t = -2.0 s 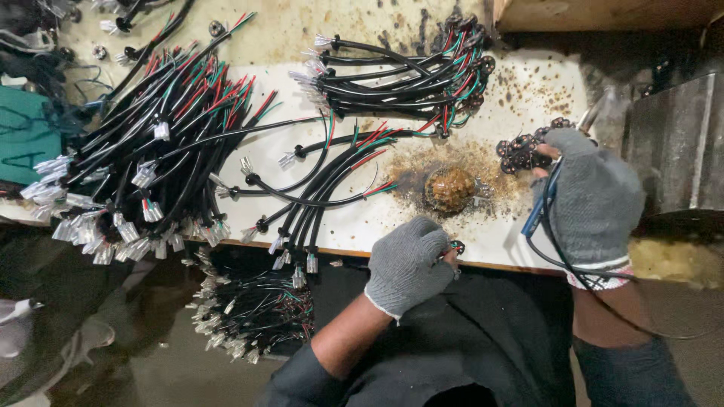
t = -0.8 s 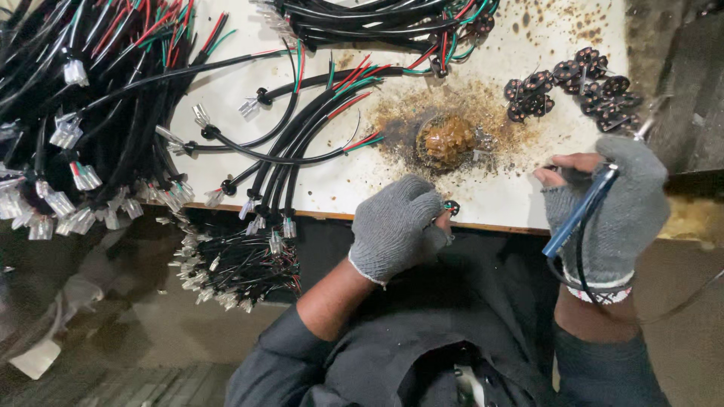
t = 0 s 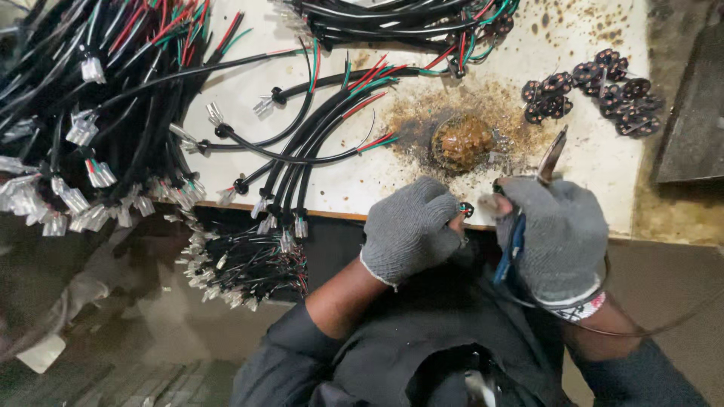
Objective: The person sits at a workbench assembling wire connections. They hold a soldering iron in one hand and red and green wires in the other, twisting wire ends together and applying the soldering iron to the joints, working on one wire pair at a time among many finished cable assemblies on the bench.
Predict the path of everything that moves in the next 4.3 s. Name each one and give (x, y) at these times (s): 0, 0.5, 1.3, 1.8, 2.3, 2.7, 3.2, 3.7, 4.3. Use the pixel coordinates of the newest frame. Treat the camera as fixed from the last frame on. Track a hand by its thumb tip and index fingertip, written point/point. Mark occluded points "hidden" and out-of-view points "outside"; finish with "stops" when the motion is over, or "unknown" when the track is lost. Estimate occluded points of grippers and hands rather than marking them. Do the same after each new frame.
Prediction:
blue-handled soldering iron: (532, 203) (536, 213) (523, 229) (519, 201) (524, 215) (519, 217) (518, 214) (522, 220) (545, 266)
black cable with round connector: (456, 219) (456, 218) (395, 235) hidden hidden hidden hidden hidden hidden
black cable with red and green wires: (286, 133) (286, 133) (286, 133) (286, 133) (286, 133) (284, 117) (250, 110) (329, 225) (439, 254)
small round black contact disc: (500, 187) (495, 182) (493, 181) (487, 176) (471, 205) stops
left hand: (458, 216)/(448, 216) (460, 216)/(449, 213) (378, 254)/(373, 242) (473, 285)/(491, 266) (306, 150)/(294, 148) (290, 127)/(273, 119) (261, 121)/(253, 109) (303, 213)/(312, 200) (437, 271)/(439, 240)
right hand: (504, 199)/(514, 189) (498, 187)/(504, 186) (476, 221)/(496, 211) (500, 197)/(493, 186) (466, 215)/(488, 203) (461, 214)/(487, 207) (459, 213)/(486, 204) (480, 212)/(489, 198) (481, 257)/(483, 244)

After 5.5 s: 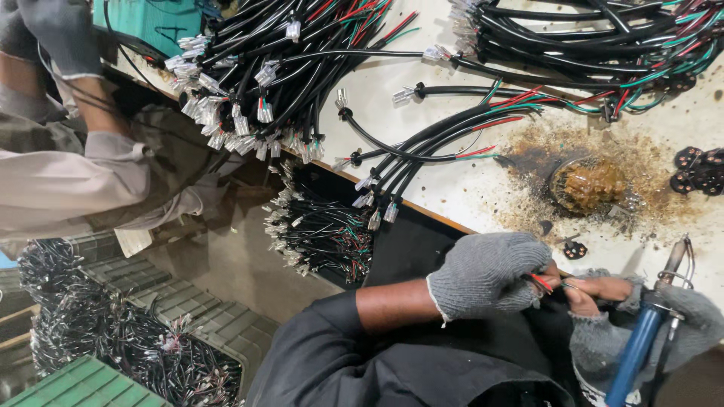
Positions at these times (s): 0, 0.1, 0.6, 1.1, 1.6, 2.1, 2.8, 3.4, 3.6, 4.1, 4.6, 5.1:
blue-handled soldering iron: (650, 317) (650, 316) (651, 315) (645, 326) (637, 326) (671, 306) (631, 295) (604, 336) (606, 342) (581, 348) (578, 345) (575, 348)
black cable with red and green wires: (525, 278) (528, 275) (531, 273) (542, 269) (539, 273) (540, 192) (559, 179) (558, 251) stops
left hand: (539, 297)/(545, 272) (540, 295)/(544, 275) (548, 294)/(552, 276) (551, 299)/(543, 285) (535, 300)/(540, 284) (537, 221)/(523, 213) (546, 203)/(533, 198) (535, 281)/(544, 266) (531, 284)/(544, 265) (535, 283)/(544, 259) stops
right hand: (563, 295)/(562, 285) (561, 294)/(562, 285) (581, 291)/(585, 280) (558, 311)/(575, 292) (556, 302)/(566, 301) (599, 270)/(629, 280) (572, 269)/(596, 264) (568, 334)/(596, 306) (596, 339)/(593, 319) (560, 335)/(566, 320) (557, 337)/(562, 319) (555, 340)/(556, 325)

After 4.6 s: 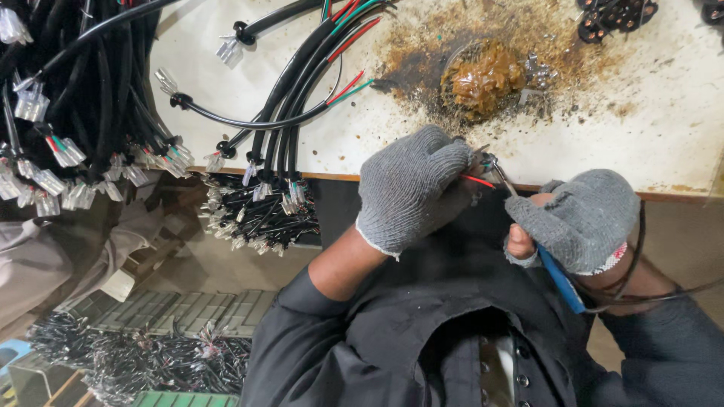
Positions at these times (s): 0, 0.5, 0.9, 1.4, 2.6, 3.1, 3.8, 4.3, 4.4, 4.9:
blue-handled soldering iron: (533, 232) (530, 236) (530, 233) (548, 227) (584, 205) (553, 243) (580, 199) (593, 201) (591, 202) (583, 210)
black cable with red and green wires: (463, 176) (463, 178) (460, 174) (463, 175) (465, 177) (465, 175) (465, 195) stops
small round black contact disc: (488, 162) (488, 162) (488, 162) (488, 162) (487, 161) (487, 162) (506, 155) (502, 152) (501, 153) (493, 160)
left hand: (472, 189)/(467, 169) (472, 190)/(467, 170) (473, 187)/(468, 166) (473, 184)/(469, 168) (476, 189)/(470, 167) (475, 191)/(467, 167) (481, 204)/(471, 194) (475, 205)/(469, 195) (475, 208)/(470, 196) (489, 215)/(478, 208)
right hand: (512, 231)/(512, 213) (511, 235)/(507, 222) (505, 224)/(521, 236) (514, 210)/(519, 191) (520, 200)/(539, 183) (522, 229)/(528, 215) (520, 210)/(528, 186) (505, 203)/(519, 192) (508, 205)/(522, 192) (500, 209)/(508, 202)

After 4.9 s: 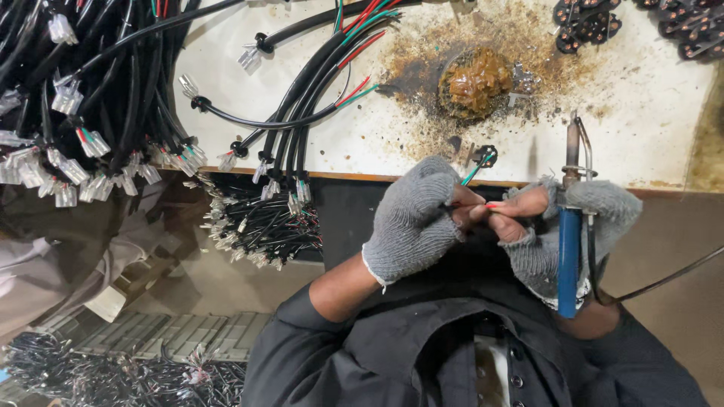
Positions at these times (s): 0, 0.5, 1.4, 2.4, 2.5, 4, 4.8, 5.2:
blue-handled soldering iron: (570, 213) (579, 218) (591, 176) (571, 197) (573, 193) (529, 193) (524, 193) (543, 210)
black cable with red and green wires: (459, 203) (462, 212) (402, 100) (445, 212) (449, 213) (449, 183) (455, 180) (458, 175)
small round black contact disc: (485, 156) (473, 162) (411, 46) (489, 179) (491, 177) (474, 181) (472, 174) (473, 172)
left hand: (484, 214)/(473, 208) (488, 224)/(474, 215) (436, 104)/(421, 101) (469, 241)/(456, 230) (473, 241)/(461, 227) (459, 195)/(451, 183) (460, 201)/(454, 182) (464, 185)/(456, 176)
right hand: (494, 214)/(501, 208) (502, 215)/(505, 214) (522, 155)/(566, 159) (485, 196)/(507, 170) (490, 190)/(510, 170) (472, 195)/(484, 172) (477, 197)/(481, 168) (486, 219)/(503, 180)

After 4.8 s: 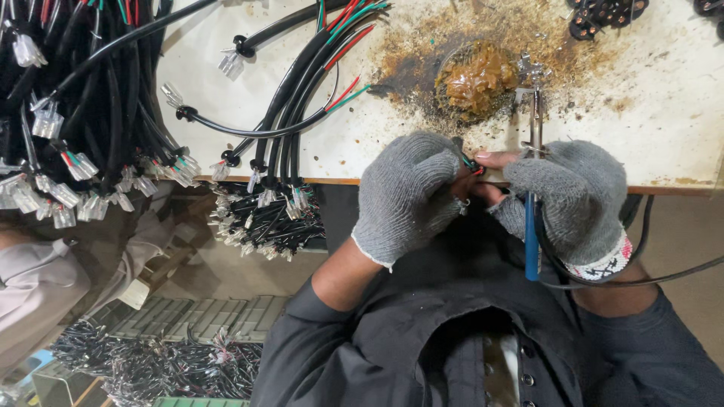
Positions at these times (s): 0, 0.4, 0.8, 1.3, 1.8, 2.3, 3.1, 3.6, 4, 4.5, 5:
blue-handled soldering iron: (534, 187) (555, 207) (560, 245) (544, 240) (557, 243) (544, 242) (623, 208) outside (646, 159) (583, 171) (531, 193)
black cable with red and green wires: (459, 175) (461, 170) (466, 176) (469, 177) (468, 176) (468, 177) (470, 171) (476, 167) stops
small round black contact disc: (477, 168) (478, 166) (479, 169) (481, 168) (482, 168) (480, 168) (481, 162) (486, 155) stops
small round black contact disc: hidden hidden hidden hidden hidden hidden hidden hidden (534, 144) (513, 166) (508, 144)
left hand: (464, 198)/(457, 179) (468, 179)/(459, 172) (473, 190)/(462, 174) (473, 191)/(467, 173) (476, 189)/(469, 168) (476, 181)/(468, 172) (476, 182)/(463, 173) (481, 164)/(466, 163) stops
right hand: (483, 191)/(487, 162) (493, 216)/(511, 175) (520, 233)/(525, 216) (509, 232)/(511, 217) (521, 232)/(526, 218) (515, 239)/(505, 220) (562, 193)/(602, 176) outside (578, 133)/(598, 120) (531, 154)/(553, 144) (513, 161)/(501, 163)

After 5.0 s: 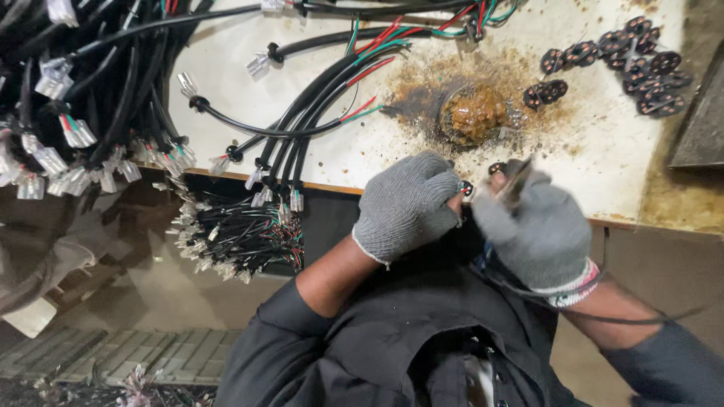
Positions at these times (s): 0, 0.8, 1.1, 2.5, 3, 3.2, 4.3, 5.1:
blue-handled soldering iron: (503, 220) (519, 214) (538, 222) (552, 223) (553, 260) (548, 259) (551, 239) (543, 234)
black cable with red and green wires: (457, 197) (446, 197) (394, 226) hidden hidden hidden hidden hidden
black cable with red and green wires: (275, 135) (275, 135) (275, 135) (275, 195) (436, 264) (449, 256) (452, 244) (441, 236)
small round black contact disc: (466, 188) (457, 187) (447, 187) hidden hidden hidden hidden hidden
left hand: (458, 194)/(448, 192) (438, 213)/(444, 192) (381, 242)/(383, 226) (361, 210)/(355, 196) (445, 272)/(443, 251) (457, 266)/(463, 244) (464, 252)/(464, 234) (460, 247)/(456, 235)
right hand: (490, 193)/(480, 193) (472, 199)/(477, 188) (489, 205)/(530, 200) (491, 211)/(499, 197) (478, 253)/(483, 245) (481, 249)/(489, 246) (485, 237)/(489, 234) (478, 239)/(485, 234)

